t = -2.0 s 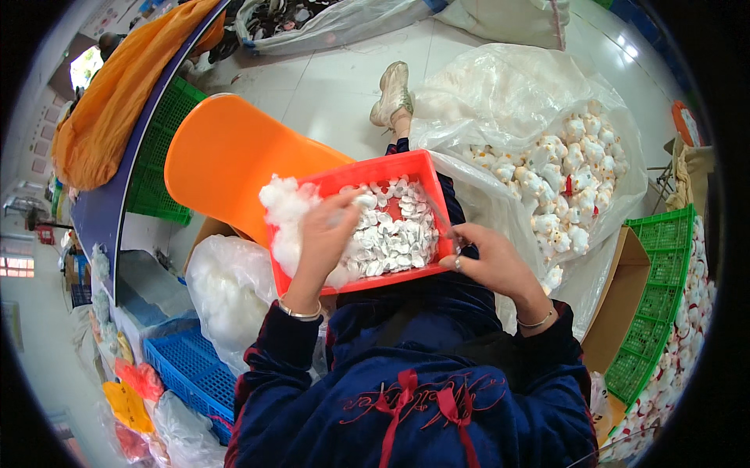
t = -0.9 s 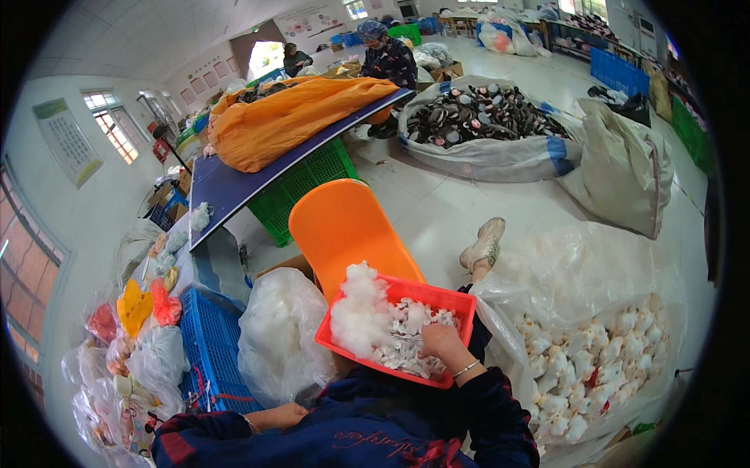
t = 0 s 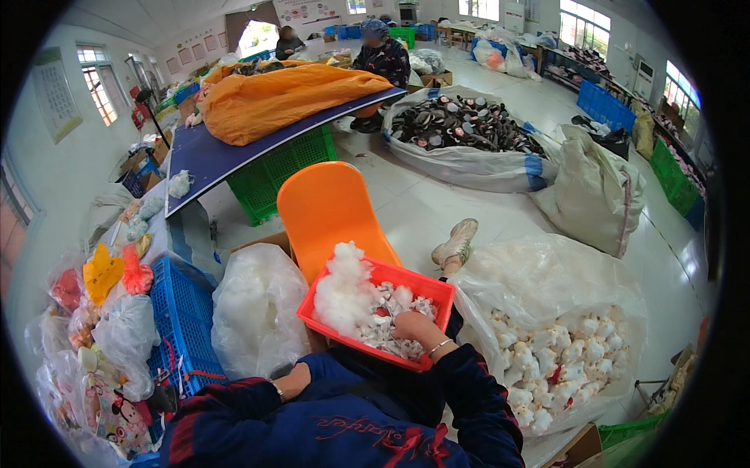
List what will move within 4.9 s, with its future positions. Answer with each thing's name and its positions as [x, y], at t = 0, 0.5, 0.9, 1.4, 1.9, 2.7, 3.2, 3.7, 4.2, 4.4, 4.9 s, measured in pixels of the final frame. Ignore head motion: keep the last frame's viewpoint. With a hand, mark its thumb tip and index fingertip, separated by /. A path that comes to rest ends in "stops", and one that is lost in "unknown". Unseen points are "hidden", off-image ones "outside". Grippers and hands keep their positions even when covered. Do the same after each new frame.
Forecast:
red and white sachet: hidden hidden hidden hidden hidden hidden hidden hidden hidden [318, 318] [353, 320]
small blue and olive wrapped candies: hidden hidden hidden hidden hidden hidden hidden hidden hidden [335, 312] [367, 312]
left hand: [332, 367]/[341, 360] [355, 366]/[364, 360] [354, 370]/[363, 364] [359, 369]/[368, 363] [344, 369]/[352, 362] [354, 366]/[368, 356] [359, 367]/[357, 367] [374, 372]/[378, 369] [311, 355]/[317, 360] [318, 298]/[351, 293] [348, 300]/[382, 291]
right hand: [394, 334]/[401, 330] [396, 340]/[405, 338] [398, 338]/[406, 337] outside [336, 375]/[339, 367] [355, 358]/[365, 361] [361, 349]/[368, 350] [368, 349]/[376, 351] [367, 353]/[371, 353] [357, 361]/[362, 359] [387, 349]/[390, 347]

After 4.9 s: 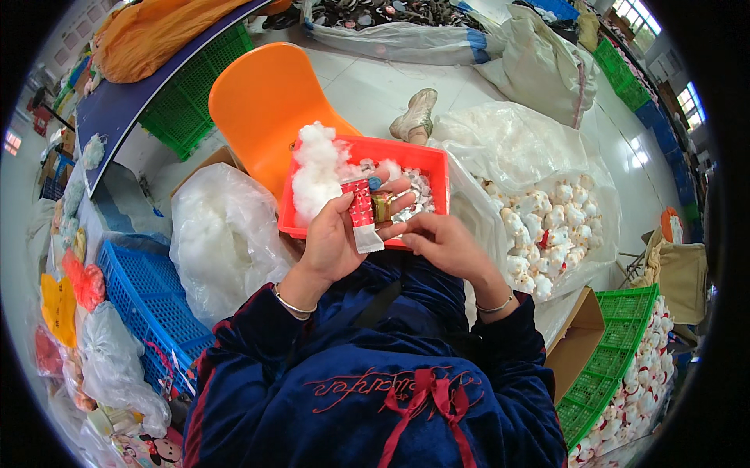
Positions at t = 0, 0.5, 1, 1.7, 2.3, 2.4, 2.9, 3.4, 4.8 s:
red and white sachet: [362, 214] [368, 220] [381, 230] [396, 226] [433, 195] [434, 195] [432, 191] [407, 61] [316, 45]
left hand: [350, 190]/[386, 169] [357, 195]/[386, 186] [367, 207]/[390, 209] [310, 324]/[305, 325] [310, 290]/[307, 279] [316, 294]/[317, 278] [296, 317]/[301, 311] [297, 305]/[289, 308] [299, 43]/[304, 55]
right hand: [406, 239]/[405, 237] [402, 232]/[411, 217] [394, 247]/[388, 228] [406, 236]/[397, 242] [447, 196]/[420, 188] [451, 196]/[423, 190] [442, 199]/[423, 195] [413, 75]/[414, 92] [396, 245]/[401, 238]

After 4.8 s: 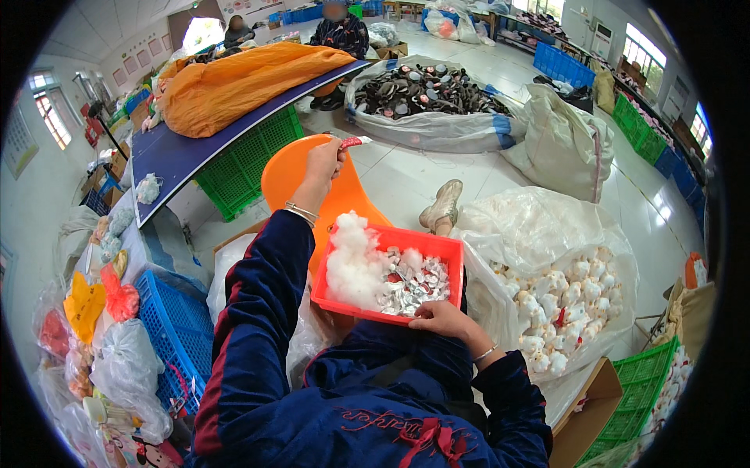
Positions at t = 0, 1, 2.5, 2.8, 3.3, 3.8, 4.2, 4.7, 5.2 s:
red and white sachet: [353, 143] [375, 194] [380, 232] [383, 234] [393, 244] [385, 237] [396, 236] [425, 244] [408, 243]
left hand: [339, 139]/[343, 151] [361, 198]/[360, 210] [365, 236]/[366, 249] [366, 240]/[369, 251] [374, 248]/[379, 258] [369, 243]/[371, 255] [378, 242]/[387, 251] [412, 261]/[421, 263] [394, 258]/[405, 257]
right hand: [411, 323]/[418, 317] [427, 338]/[432, 330] [427, 332]/[430, 324] [424, 331]/[428, 324] [425, 332]/[428, 324] [425, 331]/[429, 323] [417, 313]/[419, 305] [407, 278]/[410, 271] [422, 291]/[419, 287]

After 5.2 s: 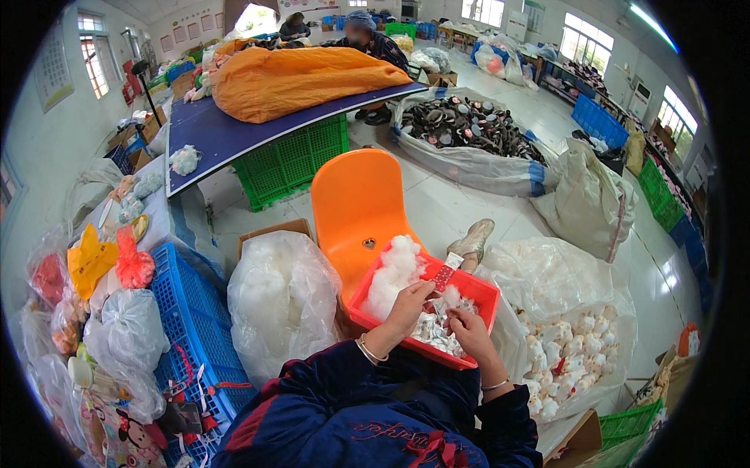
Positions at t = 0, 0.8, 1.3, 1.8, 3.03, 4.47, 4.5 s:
red and white sachet: [445, 273] [433, 268] [404, 225] [385, 173] [364, 52] [433, 212] [431, 215]
left hand: [430, 284]/[439, 285] [414, 279]/[424, 281] [386, 235]/[395, 242] [363, 188]/[374, 194] [346, 56]/[356, 63] [425, 197]/[428, 207] [425, 201]/[428, 208]
right hand: [448, 320]/[445, 316] [446, 331]/[444, 330] [447, 329]/[451, 328] [449, 331]/[449, 333] stops

